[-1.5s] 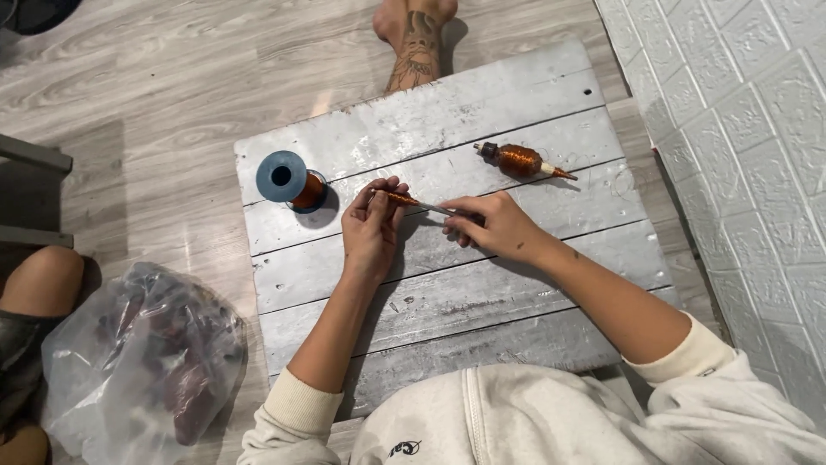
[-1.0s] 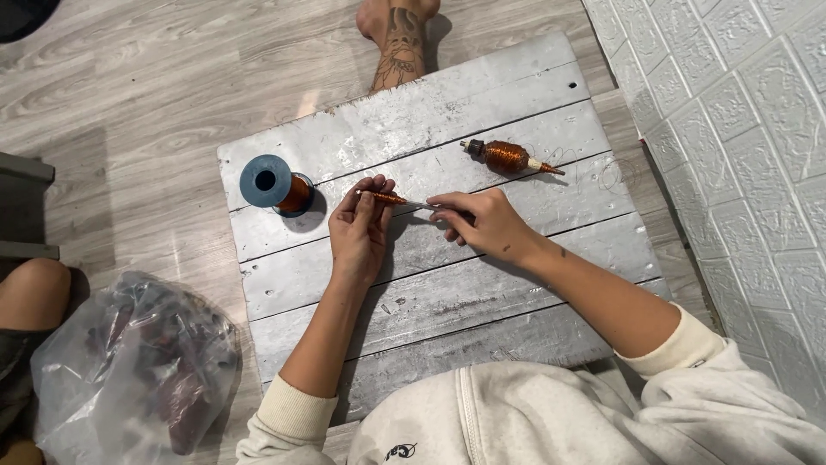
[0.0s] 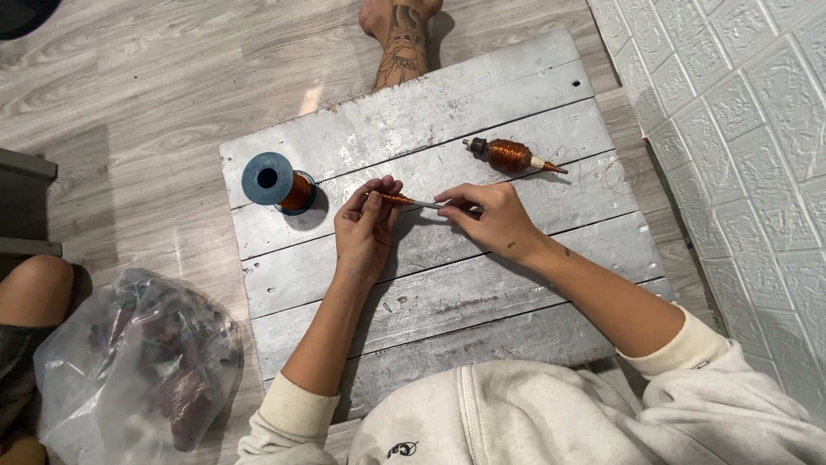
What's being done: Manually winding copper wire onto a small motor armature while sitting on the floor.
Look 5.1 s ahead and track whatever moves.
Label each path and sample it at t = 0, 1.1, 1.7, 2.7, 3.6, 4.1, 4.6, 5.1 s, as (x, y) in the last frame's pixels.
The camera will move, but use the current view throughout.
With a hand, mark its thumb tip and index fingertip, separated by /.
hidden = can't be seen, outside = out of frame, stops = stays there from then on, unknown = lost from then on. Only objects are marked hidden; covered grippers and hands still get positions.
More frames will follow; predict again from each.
left hand: (374, 194)/(377, 181) (381, 200)/(383, 187) (378, 200)/(379, 189) (389, 208)/(382, 182) (387, 199)/(383, 182) stops
right hand: (442, 210)/(437, 201) (445, 211)/(440, 224) (442, 209)/(436, 213) (447, 218)/(445, 236) (443, 211)/(437, 203) stops

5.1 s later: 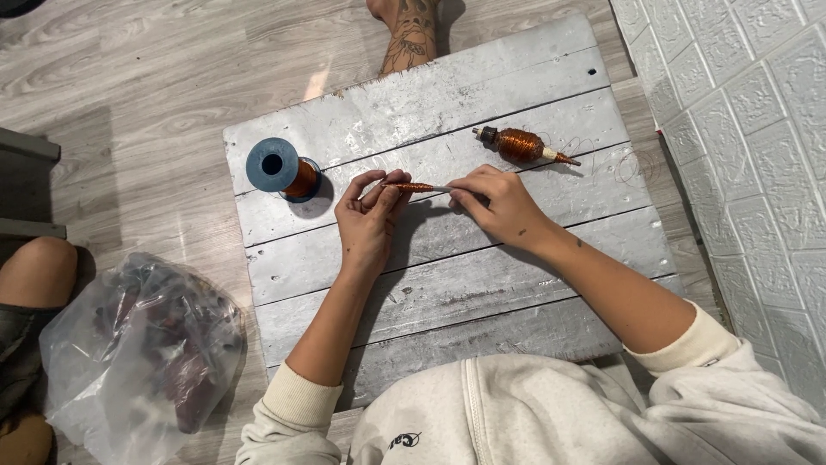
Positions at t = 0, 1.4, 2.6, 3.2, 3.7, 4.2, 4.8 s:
thin metal rod with small copper winding: (434, 189) (443, 192) (438, 192) (420, 202) (401, 206) (382, 211) (382, 211)
left hand: (394, 187)/(382, 174) (409, 202)/(417, 190) (350, 199)/(344, 141) (369, 192)/(393, 173) (444, 192)/(449, 179) (509, 181)/(531, 122) (517, 173)/(534, 121)
right hand: (453, 195)/(446, 189) (463, 188)/(456, 184) (454, 190)/(446, 189) (444, 203)/(427, 201) (454, 205)/(444, 200) (598, 188)/(605, 151) (609, 186)/(618, 153)

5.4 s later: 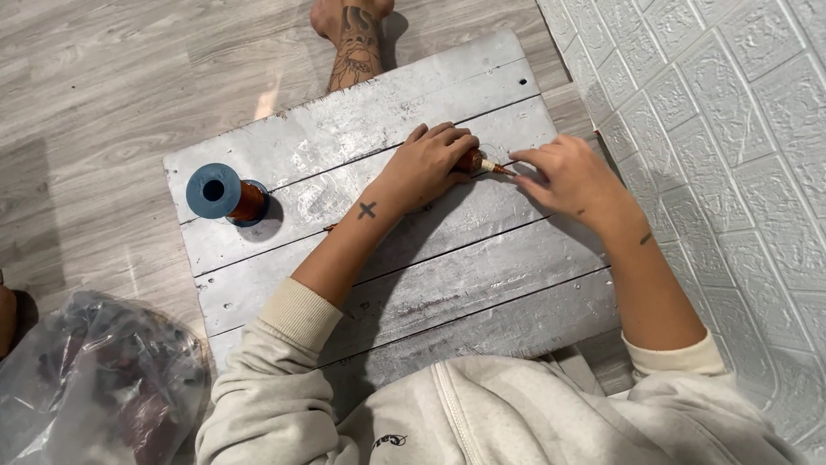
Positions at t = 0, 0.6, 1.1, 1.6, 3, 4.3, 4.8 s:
motor armature with thick copper coil: (466, 160) (470, 148) (453, 169) (441, 174) (423, 178) (320, 134) (308, 131)
left hand: (466, 180)/(474, 143) (480, 164)/(481, 132) (467, 182)/(465, 168) (453, 180)/(462, 162) (436, 197)/(441, 151) (336, 134)/(329, 132) (325, 126)/(312, 126)
right hand: (520, 183)/(516, 158) (530, 184)/(541, 179) (525, 180)/(552, 65) (505, 150)/(488, 128) (504, 140)/(495, 149) (615, 192)/(606, 174) unknown

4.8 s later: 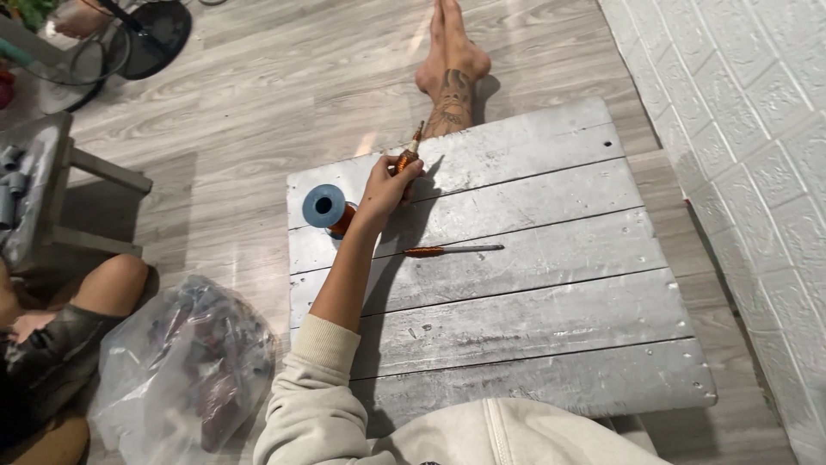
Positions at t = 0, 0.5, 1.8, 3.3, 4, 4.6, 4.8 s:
motor armature with thick copper coil: (405, 164) (445, 163) (513, 275) (452, 222) (491, 292) (452, 262) (491, 321)
left hand: (420, 162)/(406, 161) (463, 170)/(451, 160) (518, 276)/(513, 249) (449, 205)/(445, 215) (511, 305)/(503, 295) (446, 259)/(449, 247) (495, 339)/(483, 309)

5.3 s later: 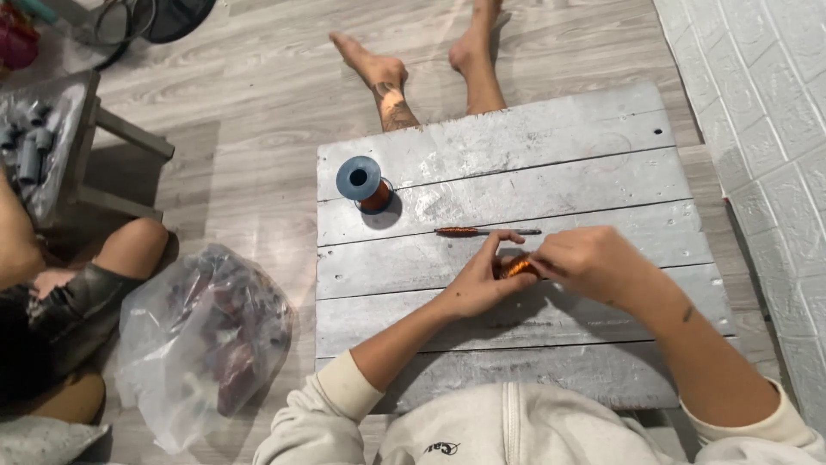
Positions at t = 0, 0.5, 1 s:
motor armature with thick copper coil: (519, 269) (489, 235) (517, 251)
left hand: (534, 282)/(521, 241) (503, 241)/(489, 208) (518, 267)/(517, 242)
right hand: (536, 261)/(546, 260) (515, 245)/(502, 235) (546, 281)/(541, 281)

